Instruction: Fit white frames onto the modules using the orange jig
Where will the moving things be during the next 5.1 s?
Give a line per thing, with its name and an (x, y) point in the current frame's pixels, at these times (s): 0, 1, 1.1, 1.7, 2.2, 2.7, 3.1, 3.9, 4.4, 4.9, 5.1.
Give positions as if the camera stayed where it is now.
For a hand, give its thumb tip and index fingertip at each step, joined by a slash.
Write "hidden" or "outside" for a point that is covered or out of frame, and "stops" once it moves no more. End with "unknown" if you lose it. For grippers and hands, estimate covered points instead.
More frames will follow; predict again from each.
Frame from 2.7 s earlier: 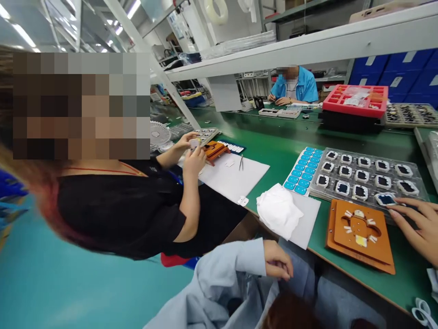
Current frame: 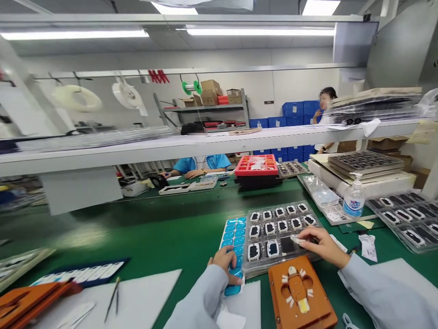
white plastic frame: (298, 240) (304, 259) (304, 260) (304, 260) (302, 271) (296, 279) (296, 280) (302, 271) (302, 259) (298, 234) (291, 238)
blue-edged module: hidden hidden hidden (300, 289) (297, 284) (297, 283) (297, 284) (300, 276) (302, 260) (298, 235) (292, 238)
left hand: (234, 285)/(231, 270) (290, 289)/(303, 291) (293, 289)/(304, 286) (303, 316)/(300, 295) (305, 309)/(293, 289) (308, 308)/(292, 270) (305, 304)/(292, 272) (307, 316)/(299, 253) (288, 282)/(293, 265) (235, 265)/(228, 267) (239, 266)/(229, 266)
right hand: (298, 241)/(296, 239) (310, 276)/(310, 271) (310, 280)/(311, 275) (312, 274)/(309, 262) (309, 291)/(304, 271) (305, 303)/(298, 279) (305, 298)/(298, 280) (304, 288)/(301, 262) (305, 268)/(304, 252) (300, 243)/(295, 231) (293, 241)/(290, 239)

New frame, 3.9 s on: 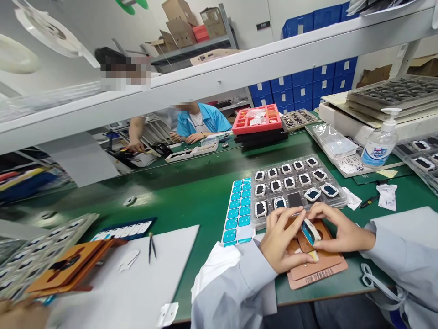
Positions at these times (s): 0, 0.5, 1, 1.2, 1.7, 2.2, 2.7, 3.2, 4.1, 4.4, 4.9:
white plastic frame: (311, 231) (311, 220) (306, 193) (299, 196) (295, 200) stops
white plastic frame: (320, 175) (320, 175) (320, 175) (320, 175) (320, 175) (320, 175) (320, 175) (320, 175) (320, 175) (321, 173) (312, 219)
blue-edged module: (309, 234) (311, 220) (306, 194) (299, 196) (295, 200) stops
blue-edged module: hidden hidden hidden hidden hidden hidden hidden (232, 213) (309, 244) (309, 242) (309, 246)
left hand: (316, 266)/(307, 213) (296, 240)/(301, 225) (244, 219)/(238, 221) (248, 220)/(240, 220) (249, 222)/(241, 222) (248, 223)/(240, 223) (247, 224)/(239, 223) (240, 208)/(238, 206) (308, 246)/(316, 247) (311, 258)/(312, 244) (310, 263)/(311, 251)
right hand: (313, 244)/(310, 221) (315, 229)/(313, 212) (308, 201)/(303, 189) (301, 199)/(297, 196) (310, 187)/(305, 187) (312, 193)/(312, 189) (316, 198)/(308, 199) (321, 196)/(312, 203) (317, 185)/(315, 180) (320, 177)/(317, 178) (315, 214)/(305, 209)

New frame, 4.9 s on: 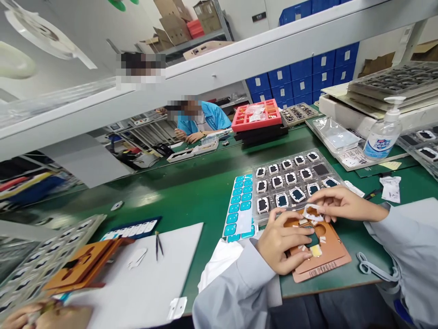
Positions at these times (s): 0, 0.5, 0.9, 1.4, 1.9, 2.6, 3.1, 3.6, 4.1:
white plastic frame: (313, 213) (318, 217) (319, 219) (314, 230) (308, 233) (309, 235) (314, 230) (318, 210) (332, 188)
blue-edged module: (311, 239) (311, 238) (311, 238) (309, 237) (308, 235) (309, 235) (312, 232) (315, 211) (330, 187)
left hand: (313, 256)/(313, 245) (314, 265)/(313, 244) (314, 258)/(314, 240) (301, 227)/(300, 219) (316, 249)/(302, 224) (318, 257)/(301, 230) (317, 261)/(313, 214) (307, 248)/(312, 232) (246, 202)/(247, 202)
right hand: (317, 209)/(307, 203) (322, 218)/(316, 209) (327, 230)/(315, 216) (322, 241)/(312, 228) (316, 248)/(309, 231) (315, 247)/(317, 235) (315, 245)/(316, 224) (320, 221)/(318, 203) (336, 182)/(326, 182)

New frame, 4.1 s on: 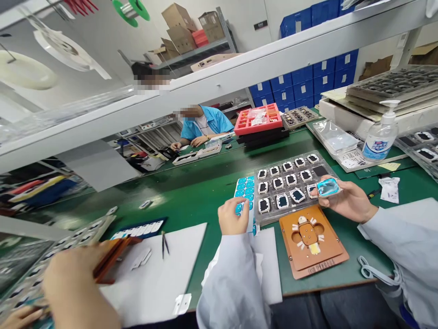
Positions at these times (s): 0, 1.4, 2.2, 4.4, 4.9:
white plastic frame: (328, 187) (296, 178) (304, 191) (273, 165) (288, 174)
blue-edged module: (328, 187) (301, 178) (309, 192) (275, 165) (289, 173)
left hand: (248, 202)/(249, 203) (309, 203)/(306, 145) (319, 220)/(328, 153) (277, 180)/(268, 148) (296, 195)/(278, 159)
right hand: (333, 182)/(324, 183) (307, 173)/(292, 174) (311, 181)/(307, 203) unknown

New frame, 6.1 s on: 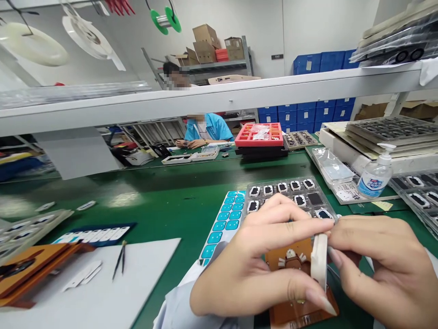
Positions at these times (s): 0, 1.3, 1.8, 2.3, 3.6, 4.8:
white plastic frame: (320, 261) (308, 196) (316, 197) (315, 199) hidden (314, 197)
white plastic frame: hidden (302, 201) (302, 201) (302, 201) (301, 199) (309, 248)
blue-edged module: (324, 262) (308, 195) hidden hidden hidden (314, 197)
left hand: (347, 326)/(354, 229) (300, 207)/(300, 175) (255, 232)/(258, 222) (213, 266)/(212, 245) (231, 250)/(241, 248) (289, 271)/(301, 276)
right hand: (328, 246)/(337, 282) (307, 193)/(311, 198) (314, 191)/(317, 191) (306, 193)/(312, 198) (305, 206)/(300, 202) (316, 262)/(317, 261)

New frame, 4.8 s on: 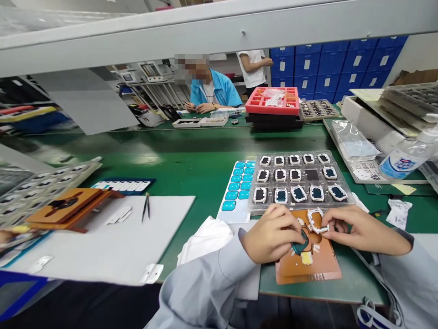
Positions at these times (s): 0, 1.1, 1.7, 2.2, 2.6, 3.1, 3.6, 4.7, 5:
white plastic frame: (317, 220) (315, 219) (303, 236) (302, 238) (303, 238) (310, 238) (329, 218) (335, 195) (317, 171)
blue-edged module: (300, 241) (303, 240) (303, 237) (302, 237) (303, 237) (308, 239) (329, 218) (335, 196) (318, 172)
left hand: (295, 237)/(306, 243) (305, 265)/(304, 244) (310, 264)/(300, 222) (307, 257)/(301, 224) (307, 257)/(298, 230) (317, 281)/(317, 219) (283, 203)/(282, 195) (247, 197)/(238, 192) (244, 198)/(237, 192)
right hand: (323, 233)/(323, 232) (325, 230)/(318, 220) (313, 247)/(310, 239) (312, 249)/(310, 243) (311, 249)/(312, 244) (313, 252)/(314, 230) (344, 225)/(323, 207) (344, 199)/(333, 184) (315, 175)/(309, 166)

